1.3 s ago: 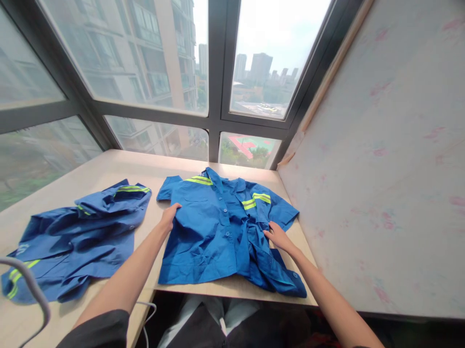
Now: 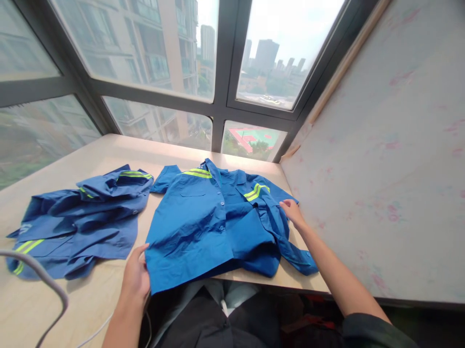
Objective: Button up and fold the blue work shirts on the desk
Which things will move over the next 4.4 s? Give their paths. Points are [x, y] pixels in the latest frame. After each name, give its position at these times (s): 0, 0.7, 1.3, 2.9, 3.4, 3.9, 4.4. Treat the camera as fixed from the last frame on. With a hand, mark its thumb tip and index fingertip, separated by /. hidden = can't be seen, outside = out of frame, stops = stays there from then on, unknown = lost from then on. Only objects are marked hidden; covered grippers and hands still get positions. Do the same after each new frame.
left hand: [152, 246]/[155, 242] [141, 260]/[121, 256] [217, 279]/[224, 253] [218, 275]/[218, 272] [226, 254]/[226, 233] [241, 245]/[238, 226] [193, 175]/[192, 173]
right hand: [279, 203]/[281, 201] [282, 236]/[290, 245] [229, 255]/[228, 238] [234, 177]/[235, 166] [265, 198]/[268, 191] [268, 180]/[267, 177] [215, 189]/[214, 182]

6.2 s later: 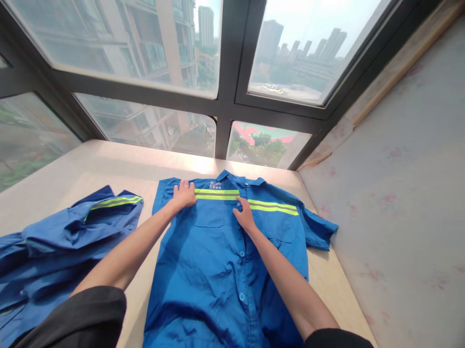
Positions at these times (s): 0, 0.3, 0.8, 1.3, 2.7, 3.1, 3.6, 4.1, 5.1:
bright blue work shirt with yellow stripes: [242, 253] [241, 253] [243, 255] [244, 259] [247, 257] [252, 262] [248, 258] [251, 263] [255, 277]
left hand: [198, 197]/[194, 184] [229, 209]/[226, 192] [247, 261]/[248, 245] outside/[246, 320] outside/[212, 339] outside outside outside/[267, 334] outside
right hand: [236, 209]/[235, 198] [248, 221]/[244, 209] [258, 235]/[260, 223] [257, 234]/[260, 222] [263, 225]/[261, 215] outside/[256, 315] outside/[265, 342] [331, 297]/[319, 281] [300, 346]/[290, 328]

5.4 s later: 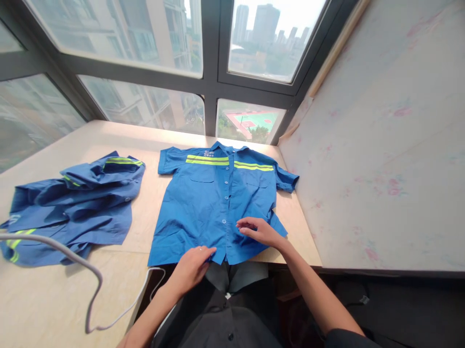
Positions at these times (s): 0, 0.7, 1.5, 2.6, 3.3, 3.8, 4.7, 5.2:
left hand: [208, 260]/[217, 251] [185, 258]/[207, 245] [209, 262]/[219, 243] [208, 254]/[212, 252] stops
right hand: [241, 231]/[236, 226] [260, 236]/[267, 220] [273, 262]/[267, 264] [230, 231]/[228, 234] stops

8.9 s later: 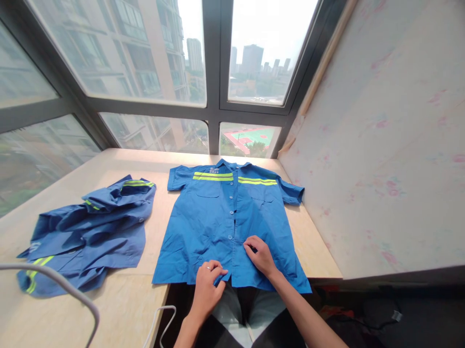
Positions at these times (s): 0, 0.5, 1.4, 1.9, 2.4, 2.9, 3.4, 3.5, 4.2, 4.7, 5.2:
bright blue work shirt with yellow stripes: [232, 215] [232, 215] [233, 217] [233, 220] stops
left hand: [218, 279]/[225, 275] [217, 280]/[223, 277] [219, 280]/[226, 277] [225, 285]/[224, 278] [225, 274]/[218, 271] [237, 269]/[233, 261] [236, 268]/[233, 260] [236, 268]/[231, 258] [235, 268]/[230, 262] stops
right hand: [246, 244]/[243, 247] [247, 243]/[244, 246] [246, 244]/[244, 247] [233, 290]/[231, 261] [257, 250]/[256, 252] [242, 254]/[238, 254] [250, 253]/[246, 251] [249, 254]/[245, 252] [242, 260]/[239, 261] stops

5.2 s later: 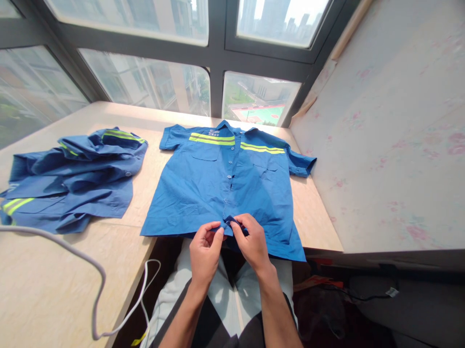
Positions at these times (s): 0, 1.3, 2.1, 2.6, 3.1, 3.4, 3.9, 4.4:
left hand: [223, 229]/[219, 224] [224, 227]/[218, 215] [221, 226]/[212, 213] [226, 224]/[216, 210] [226, 224]/[217, 211] [222, 224]/[213, 211] [198, 238]/[194, 233] [198, 236]/[193, 242]
right hand: [234, 222]/[230, 225] [228, 229]/[227, 215] [236, 222]/[233, 224] [234, 223]/[231, 225] [233, 222]/[231, 222] [231, 227]/[228, 229] [240, 238]/[234, 234] [260, 224]/[259, 217]

